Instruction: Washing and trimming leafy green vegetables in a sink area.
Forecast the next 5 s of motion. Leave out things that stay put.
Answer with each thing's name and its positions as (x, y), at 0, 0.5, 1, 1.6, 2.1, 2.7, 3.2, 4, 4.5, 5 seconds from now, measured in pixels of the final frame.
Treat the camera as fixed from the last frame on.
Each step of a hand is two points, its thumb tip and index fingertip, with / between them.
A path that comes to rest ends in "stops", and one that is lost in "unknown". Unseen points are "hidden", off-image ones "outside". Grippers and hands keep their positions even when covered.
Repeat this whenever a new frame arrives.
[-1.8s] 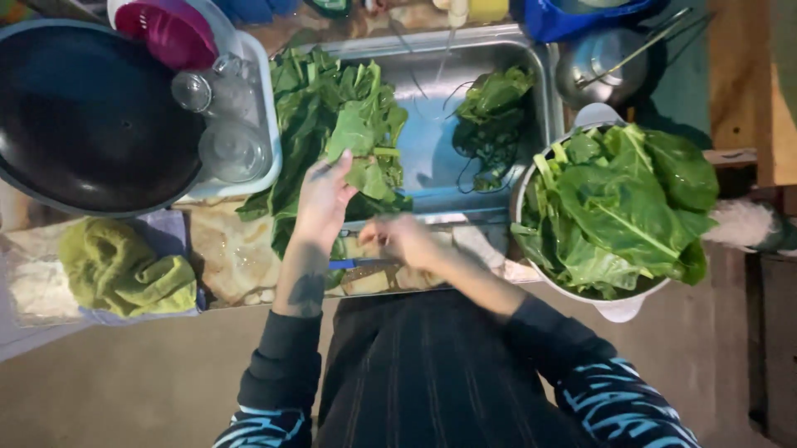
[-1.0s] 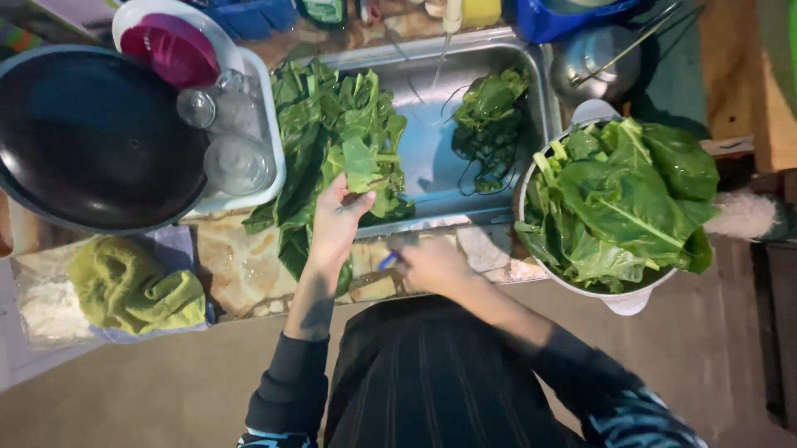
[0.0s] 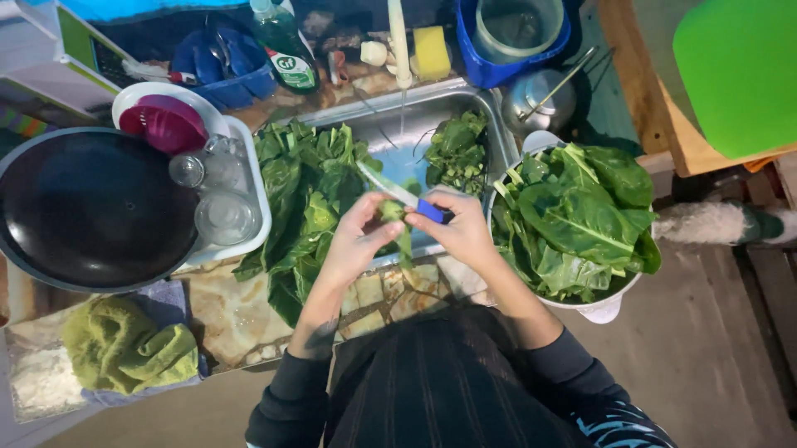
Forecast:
blue-handled knife: (403, 195) (385, 193) (381, 169) (375, 191) (380, 198) (419, 153) (470, 111) (405, 161) (436, 157) (413, 154)
long green chard leaf: (396, 221) (389, 217) (381, 213) (373, 225) (375, 228) (384, 214) (361, 204) (349, 194) (371, 195) (374, 209)
left hand: (398, 223)/(394, 201) (392, 214)/(390, 177) (379, 205)/(375, 194) (382, 215)/(389, 206) (385, 209)/(389, 202) (380, 199)/(383, 194) (361, 197)/(362, 182) (288, 195)/(279, 156) (296, 220)/(288, 178) (315, 227)/(299, 201)
right hand: (408, 222)/(415, 214) (399, 214)/(404, 198) (391, 210)/(396, 196) (386, 230)/(412, 199) (384, 216)/(421, 209) (410, 170)/(432, 187) (481, 140)/(481, 103) (401, 200)/(405, 191) (415, 178)/(425, 168) (402, 179)/(410, 165)

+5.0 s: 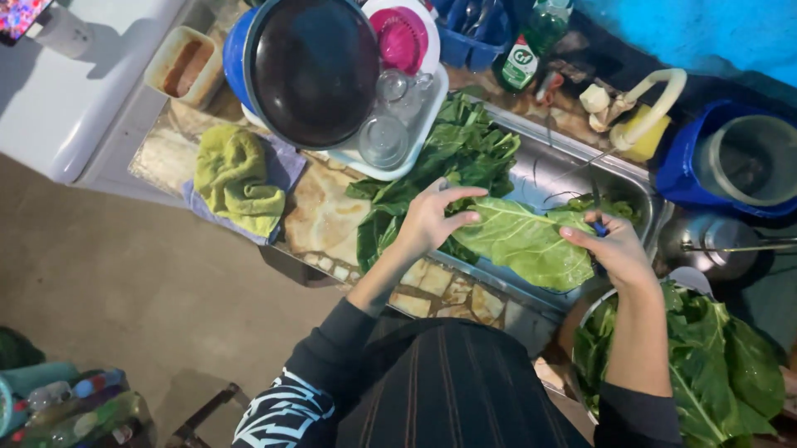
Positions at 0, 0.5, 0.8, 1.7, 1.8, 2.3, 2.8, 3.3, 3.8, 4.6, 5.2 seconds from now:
blue-handled knife: (596, 220) (592, 224) (580, 224) (509, 198) (514, 210) (528, 218) (526, 227) (530, 247) (539, 248) (537, 233) (536, 238)
long green chard leaf: (528, 239) (523, 234) (516, 231) (479, 236) (486, 246) (492, 242) (492, 260) (489, 269) (491, 268) (501, 267) (500, 250)
left hand: (477, 219)/(482, 190) (477, 209)/(478, 197) (486, 203)/(489, 196) (488, 219)/(494, 204) (494, 230)/(499, 203) (497, 233)/(513, 221) (513, 239)/(512, 233) (514, 243)/(509, 235) (521, 245)/(519, 232) (527, 241)/(523, 234) (527, 248)/(522, 235)
right hand: (565, 232)/(578, 225) (562, 232)/(574, 229) (554, 234)/(563, 231) (487, 224)/(519, 233) (491, 230)/(528, 247) (508, 238)/(537, 253) (518, 239)/(527, 259) (519, 242)/(540, 277) (529, 242)/(541, 275) (538, 233)/(540, 274) (532, 240)/(522, 264)

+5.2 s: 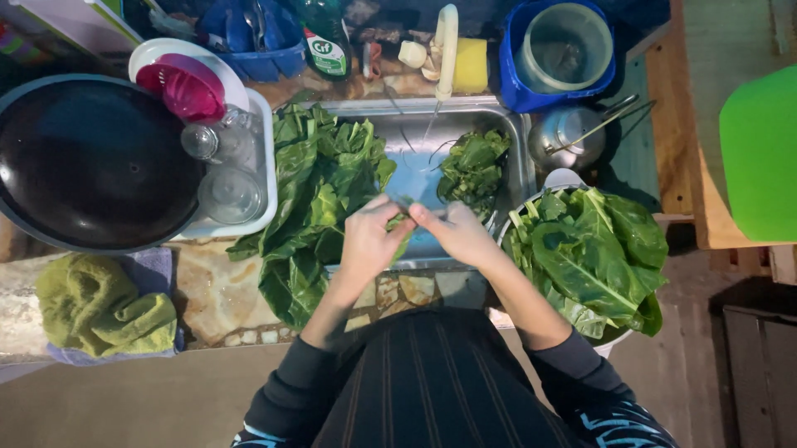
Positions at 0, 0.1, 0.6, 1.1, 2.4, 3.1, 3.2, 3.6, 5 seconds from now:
blue-handled knife: (421, 208) (438, 197) (524, 145) (472, 198) (677, 302) (465, 198) (451, 197) (421, 183) (462, 156)
long green chard leaf: (400, 233) (394, 236) (379, 222) (426, 234) (604, 271) stops
broad pale green chard leaf: hidden hidden hidden hidden hidden (345, 186) (337, 179) (300, 138) (409, 130)
small yellow-green leaf: hidden hidden hidden hidden (333, 195) (333, 195) (326, 186) (287, 174) (439, 185)
left hand: (415, 223)/(406, 212) (409, 216)/(403, 208) (393, 206)/(388, 196) (415, 214)/(418, 210) (571, 324)/(597, 287) (337, 207)/(328, 199) (323, 195)/(316, 193) (267, 170)/(271, 171) (377, 153)/(387, 151)
right hand: (416, 213)/(424, 235) (433, 198)/(452, 233) (519, 173)/(534, 142) (450, 234)/(452, 190) (622, 310)/(670, 317) (461, 211)/(472, 192) (447, 210)/(458, 194) (405, 194)/(401, 197) (445, 203)/(427, 181)

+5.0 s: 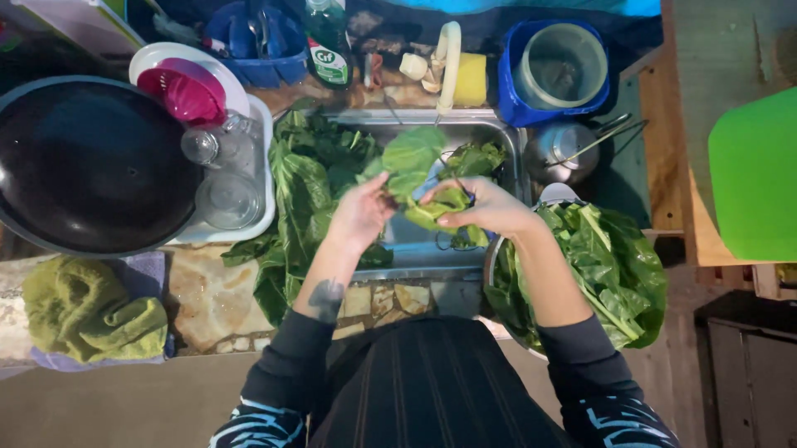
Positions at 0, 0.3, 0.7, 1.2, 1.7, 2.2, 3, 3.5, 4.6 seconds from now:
blue-handled knife: (460, 185) (473, 211) (459, 152) (478, 119) (460, 126) (555, 163) (546, 178) (464, 197) (420, 178)
broad pale green chard leaf: (408, 159) (404, 134) (398, 135) (415, 121) (425, 112) (564, 258) stops
small yellow-green leaf: (436, 212) (435, 198) (385, 189) (401, 182) (420, 175) (417, 176) (471, 162) stops
large thick-stemmed chard leaves: (303, 199) (303, 199) (303, 199) (303, 199) (303, 199) (303, 199) (303, 199) (324, 188) (349, 206)
left hand: (375, 176)/(386, 175) (371, 163)/(369, 148) (368, 166)/(370, 145) (419, 196)/(396, 137) (378, 156)/(409, 162) (413, 193)/(409, 188) (399, 203)/(385, 173) (335, 218)/(314, 197) (320, 216)/(326, 186)
right hand: (441, 232)/(424, 209) (446, 186)/(436, 174) (425, 157)/(425, 144) (442, 125)/(438, 110) (476, 148)/(461, 121) (533, 178)/(549, 179) (518, 184)/(518, 166) (439, 200)/(432, 194) (395, 198)/(390, 189)

